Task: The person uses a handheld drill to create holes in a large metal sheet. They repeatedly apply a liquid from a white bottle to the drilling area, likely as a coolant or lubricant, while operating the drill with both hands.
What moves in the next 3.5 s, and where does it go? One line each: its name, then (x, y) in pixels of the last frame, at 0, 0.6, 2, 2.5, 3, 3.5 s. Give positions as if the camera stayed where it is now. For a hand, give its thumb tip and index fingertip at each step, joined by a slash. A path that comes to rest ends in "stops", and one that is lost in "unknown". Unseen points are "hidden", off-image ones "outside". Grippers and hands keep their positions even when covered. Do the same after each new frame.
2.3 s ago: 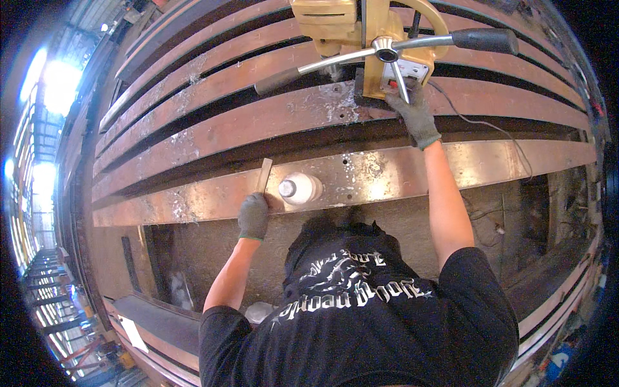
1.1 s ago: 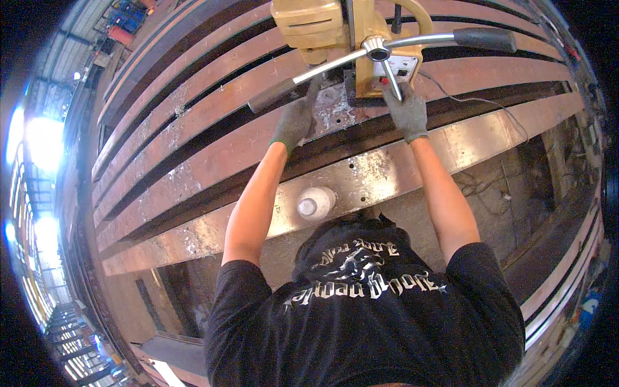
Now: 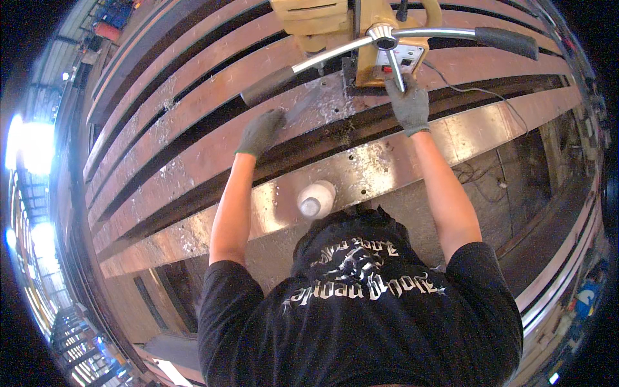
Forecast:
yellow magnetic drill press: (360, 34) (359, 29) (326, 18) (314, 3) (326, 9) (336, 10)
flat metal strip: (302, 104) (255, 137) stops
left hand: (284, 123)/(285, 119) (244, 119)/(233, 119) outside outside outside outside
right hand: (386, 80)/(396, 79) (392, 88)/(401, 96) outside (384, 27)/(392, 27) outside outside

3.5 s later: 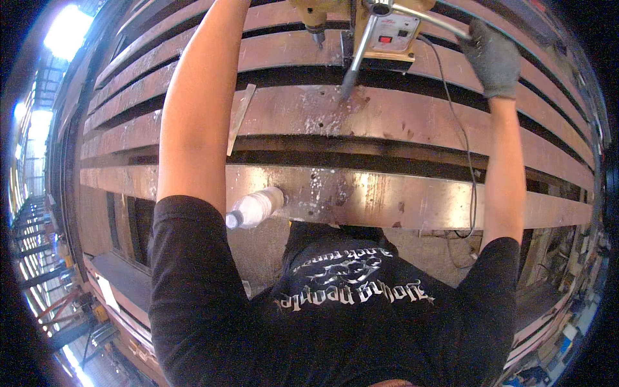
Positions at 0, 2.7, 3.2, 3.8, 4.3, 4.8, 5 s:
yellow magnetic drill press: (366, 23) (320, 72) (375, 55) (371, 47) (370, 39) (362, 30) (359, 27)
right hand: (459, 38)/(472, 26) (460, 46)/(469, 51) (474, 43)/(482, 46) (454, 51)/(469, 50) (411, 41)/(416, 10) (419, 30)/(425, 3) (421, 28)/(423, 3)

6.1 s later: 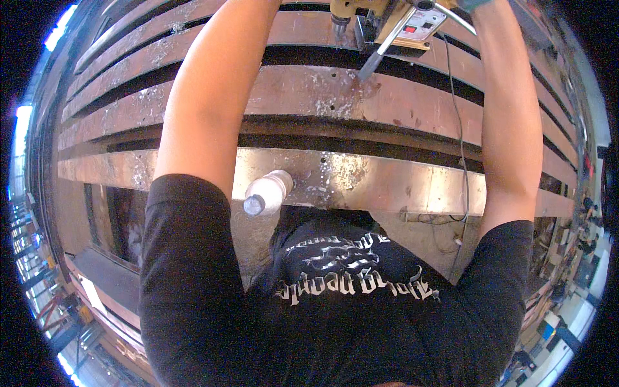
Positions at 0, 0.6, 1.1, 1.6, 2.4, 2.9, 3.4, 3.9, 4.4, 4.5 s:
yellow magnetic drill press: (387, 21) (382, 26) (386, 27) (387, 28) outside outside (367, 1) (334, 5) (362, 4) outside
white plastic bottle: (268, 193) (268, 193) (268, 193) (268, 193) (268, 193) (277, 194) (328, 151) (332, 130) (320, 133) (321, 132)
left hand: outside outside outside outside (228, 173)/(221, 154) (287, 194)/(286, 166) (333, 149)/(342, 138) (336, 116)/(345, 126) (326, 116)/(339, 125) (321, 107)/(337, 123)
right hand: outside outside (512, 13)/(502, 10) outside (244, 13)/(253, 3) outside outside outside outside outside

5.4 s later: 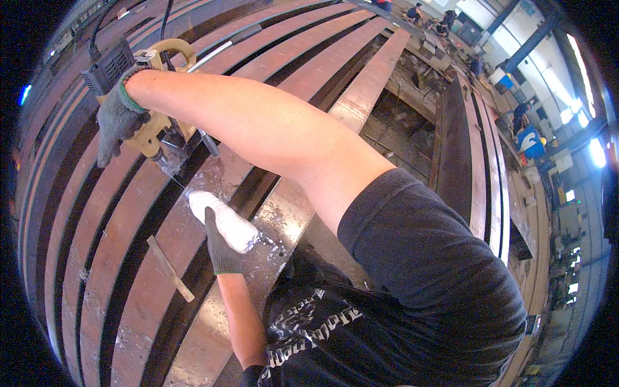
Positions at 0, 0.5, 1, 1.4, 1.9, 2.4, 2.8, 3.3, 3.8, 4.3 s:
yellow magnetic drill press: (145, 97) (145, 100) (145, 99) (144, 99) (145, 98) (140, 107) (149, 136) (146, 139) (152, 85) (149, 86)

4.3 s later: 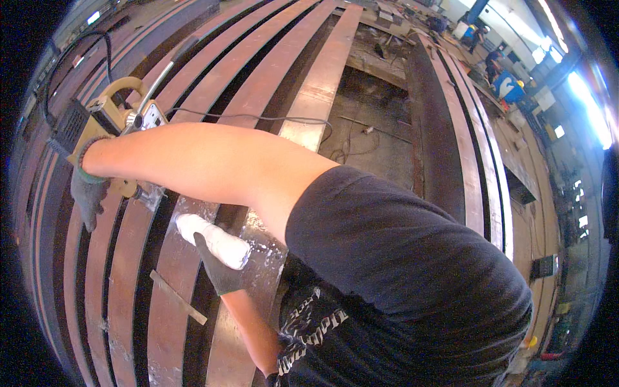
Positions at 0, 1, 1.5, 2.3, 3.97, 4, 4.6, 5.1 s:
yellow magnetic drill press: (111, 131) (119, 160) (122, 185) (102, 166) (119, 151) (118, 152) (105, 148) (107, 153)
white plastic bottle: (214, 241) (219, 236) (220, 232) (222, 226) (226, 213) (226, 212) (224, 206) (225, 202)
left hand: (192, 235)/(211, 231) (202, 233)/(218, 223) (208, 228)/(219, 220) (209, 222)/(222, 212) (212, 208)/(225, 200) (212, 208)/(224, 200) (210, 199)/(221, 197) (212, 196)/(223, 187)
right hand: (95, 233)/(98, 217) (98, 225)/(103, 206) (99, 219)/(101, 197) (104, 209)/(111, 181) (109, 229)/(101, 204) (109, 230)/(102, 206) (102, 237)/(101, 214) (106, 246)/(100, 224)

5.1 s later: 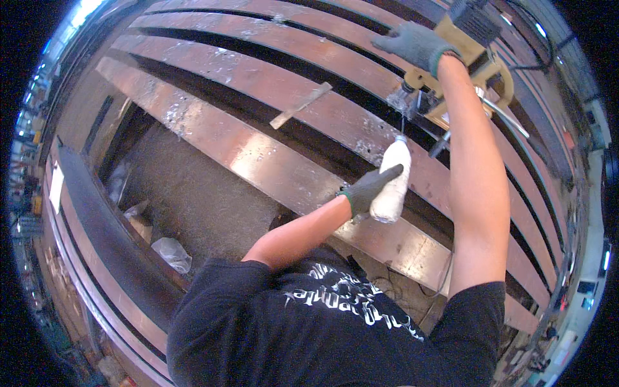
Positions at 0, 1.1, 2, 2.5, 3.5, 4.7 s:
right hand: (372, 46)/(390, 43) (381, 52)/(399, 54) (373, 50)/(391, 50) (370, 52)/(391, 50) (365, 50)/(388, 49) (369, 57)/(394, 58)

